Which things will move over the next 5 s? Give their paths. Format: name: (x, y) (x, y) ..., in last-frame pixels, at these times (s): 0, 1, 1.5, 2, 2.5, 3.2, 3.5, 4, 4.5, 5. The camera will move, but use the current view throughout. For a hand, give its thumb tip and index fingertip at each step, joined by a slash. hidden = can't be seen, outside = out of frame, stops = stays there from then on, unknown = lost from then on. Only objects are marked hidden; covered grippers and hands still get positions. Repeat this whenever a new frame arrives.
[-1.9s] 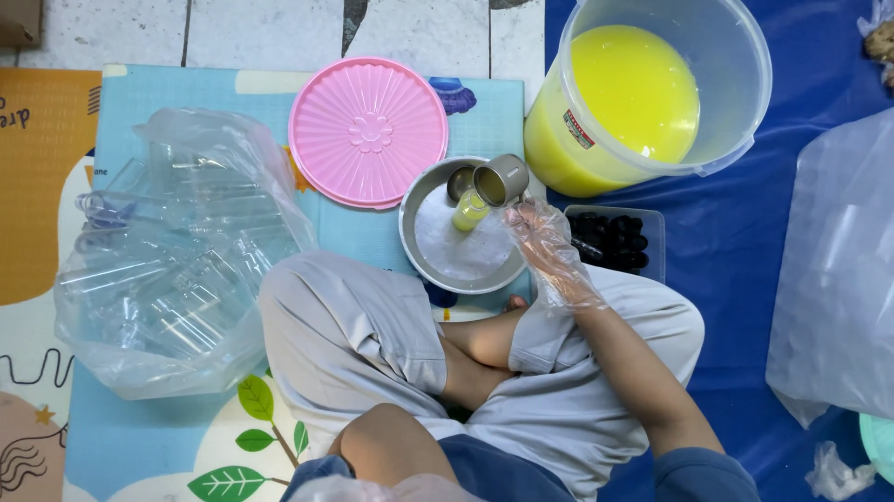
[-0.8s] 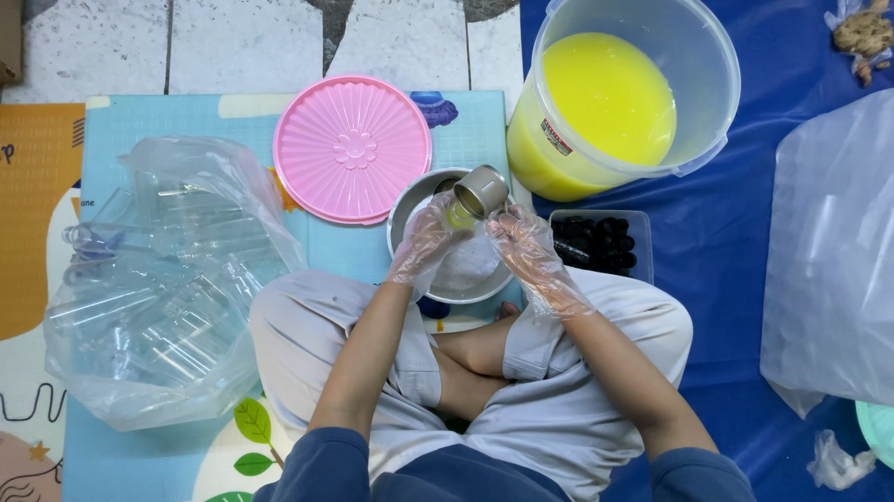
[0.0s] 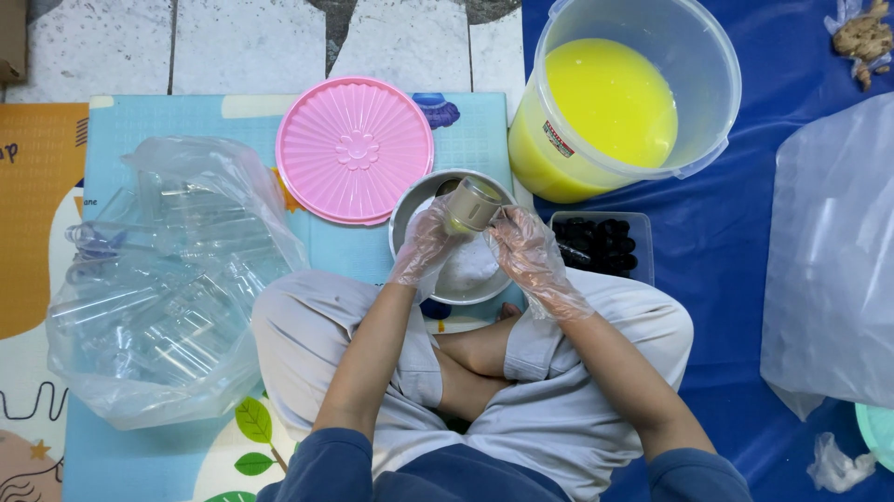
small steel cup with handle: (474, 205) (607, 85) (566, 78) (619, 92) (531, 167) (488, 196) (485, 192) (482, 179) stops
small clear bottle of yellow liquid: (455, 227) (460, 218) (462, 216) (460, 216) (458, 217) (463, 216) (462, 214) stops
left hand: (481, 231)/(460, 204) (478, 230)/(464, 200) (482, 229)/(465, 197) (478, 230)/(464, 205) (459, 241)/(447, 188) (480, 232)/(467, 191) (474, 233)/(464, 191) (469, 224)/(460, 189) stops
right hand: (490, 227)/(493, 217) (599, 88)/(622, 94) (577, 74)/(581, 106) (653, 100)/(647, 138) (545, 190)/(538, 195) (474, 220)/(485, 219) (471, 216)/(483, 216) (472, 199)/(482, 196) (471, 202)/(476, 196) (476, 207)/(478, 200)

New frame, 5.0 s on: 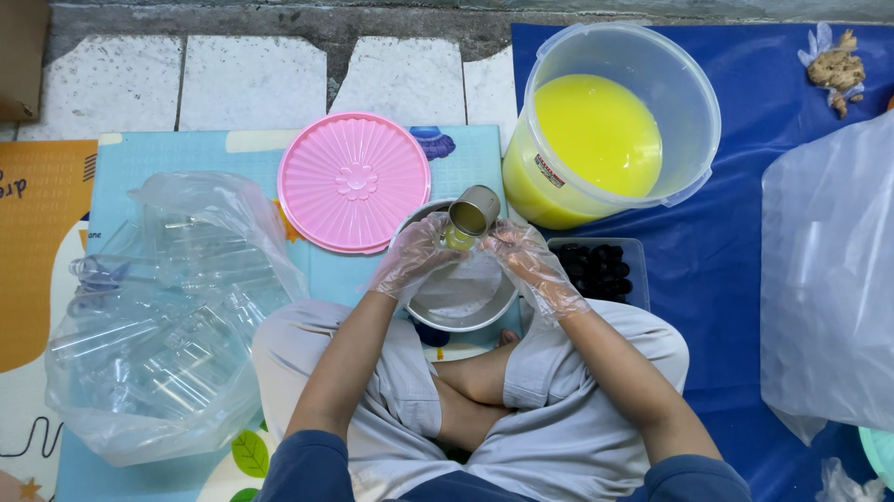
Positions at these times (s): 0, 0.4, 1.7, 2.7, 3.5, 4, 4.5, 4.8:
small steel cup with handle: (474, 212) (476, 210) (470, 217) (462, 221) (628, 107) (591, 135) (569, 149) (516, 195)
right hand: (473, 237)/(474, 230) (476, 240)/(476, 233) (485, 242)/(486, 241) (489, 240)/(485, 231) (624, 108)/(638, 126) (611, 129)/(615, 148) (599, 159)/(596, 184) (524, 227)/(519, 230)

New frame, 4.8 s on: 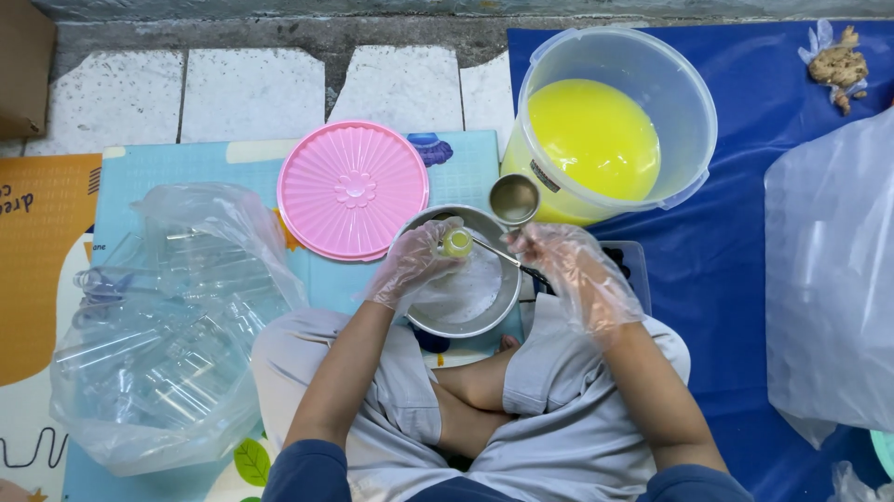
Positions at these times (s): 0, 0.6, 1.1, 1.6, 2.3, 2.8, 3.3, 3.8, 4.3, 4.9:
small steel cup with handle: (514, 201) (478, 226) (478, 221) (477, 221) (474, 220) (471, 224) (464, 224) (610, 118) (557, 148) (587, 146)
right hand: (522, 232)/(518, 235) (469, 254)/(480, 247) (476, 243)/(479, 238) (476, 241)/(479, 238) (481, 248)/(480, 247) (483, 249)/(484, 245) (493, 237)/(497, 230) (608, 111)/(626, 123) (569, 139)/(578, 156) (606, 150)/(616, 159)

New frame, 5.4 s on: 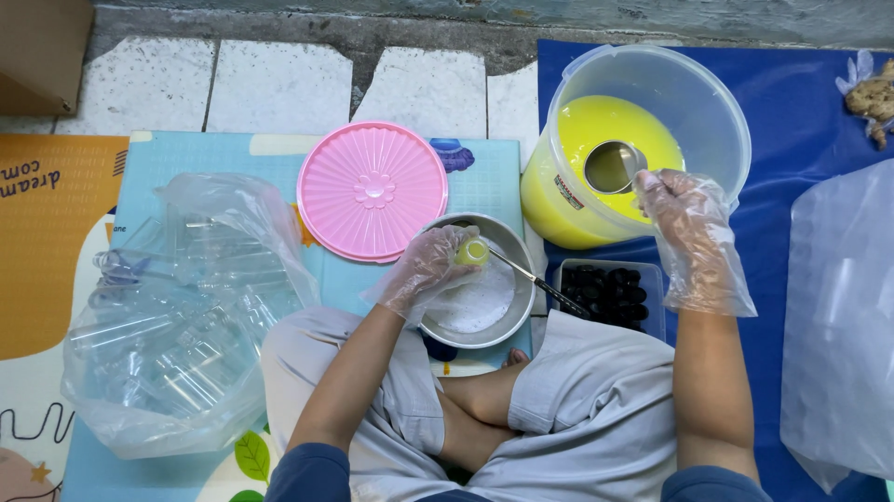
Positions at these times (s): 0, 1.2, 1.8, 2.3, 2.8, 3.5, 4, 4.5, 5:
small steel cup with handle: (615, 167) (500, 234) (496, 232) (497, 229) (499, 230) (496, 231) (489, 236) (488, 239) (608, 136)
left hand: (481, 269)/(473, 247) (488, 269)/(475, 242) (467, 229)/(425, 161) (462, 286)/(434, 235) (482, 279)/(477, 222) (483, 273)/(467, 224) (483, 275)/(463, 236) (478, 274)/(461, 228) (489, 268)/(450, 218)
right hand: (636, 174)/(639, 185) (493, 257)/(492, 263) (504, 268)/(509, 256) (499, 257)/(499, 259) (506, 256)/(502, 253) (498, 262)/(503, 264) (500, 264)/(503, 259) (499, 265)/(504, 260) (624, 165)/(626, 191)

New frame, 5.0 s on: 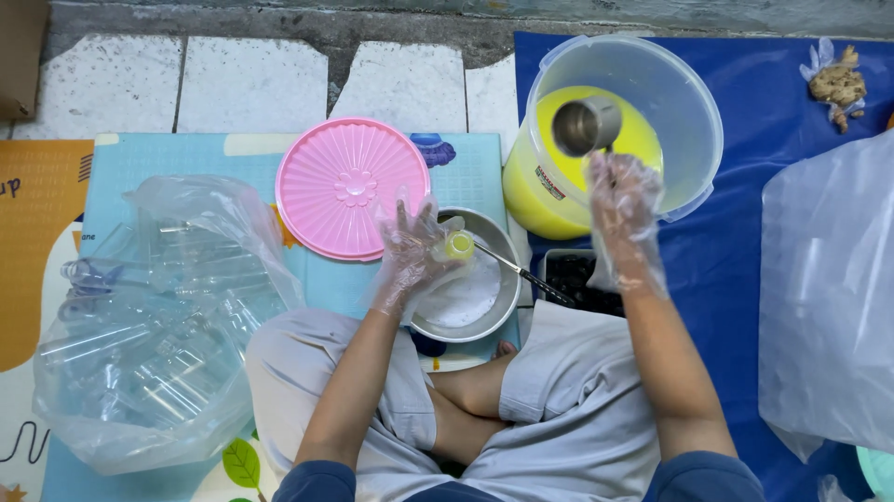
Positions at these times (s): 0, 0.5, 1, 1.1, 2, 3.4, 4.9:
small steel cup with handle: (585, 125) (571, 146) (591, 136) (606, 139) (486, 226) (478, 226) (654, 110)
left hand: (474, 262)/(432, 213) (469, 267)/(435, 211) (471, 248)/(436, 210) (468, 265)/(455, 214) (437, 232)/(436, 208) (460, 273)/(448, 224) (474, 275)/(454, 227)
right hand: (602, 154)/(604, 179) (590, 159)/(596, 151) (621, 137)/(627, 169) (640, 153)/(633, 171) (486, 250)/(485, 257) (485, 253)/(487, 261) (633, 138)/(640, 147)

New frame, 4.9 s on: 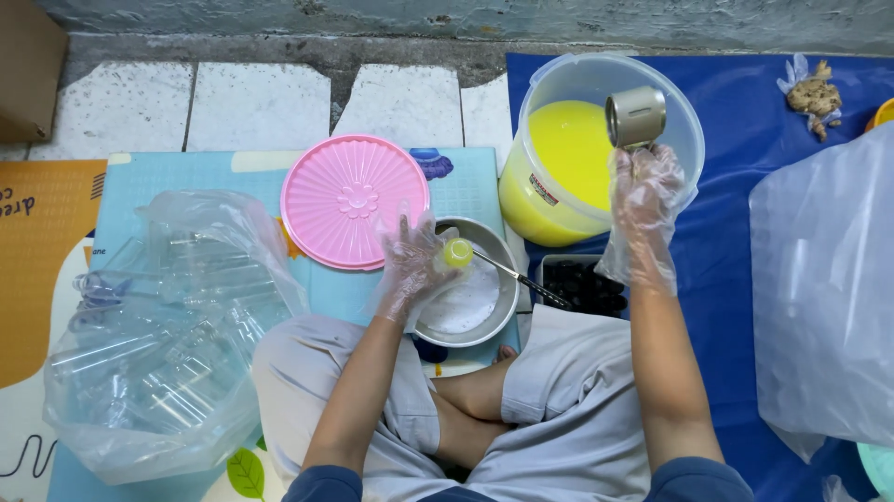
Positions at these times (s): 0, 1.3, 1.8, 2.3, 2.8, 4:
small steel cup with handle: (634, 117) (482, 226) (476, 231) (477, 231) (477, 230) (615, 116)
small clear bottle of yellow liquid: (457, 254) (454, 253) (452, 257) (451, 258) (454, 277) (456, 263)
left hand: (471, 278)/(452, 233) (471, 273)/(454, 251) (462, 277)/(431, 254) (464, 271)/(439, 242) (472, 276)/(450, 248) (455, 289)/(416, 212)
right hand: (616, 144)/(624, 152) (502, 230)/(499, 242) (494, 241)/(495, 251) (502, 239)/(503, 256) (494, 244)/(490, 241) (614, 155)/(598, 167)

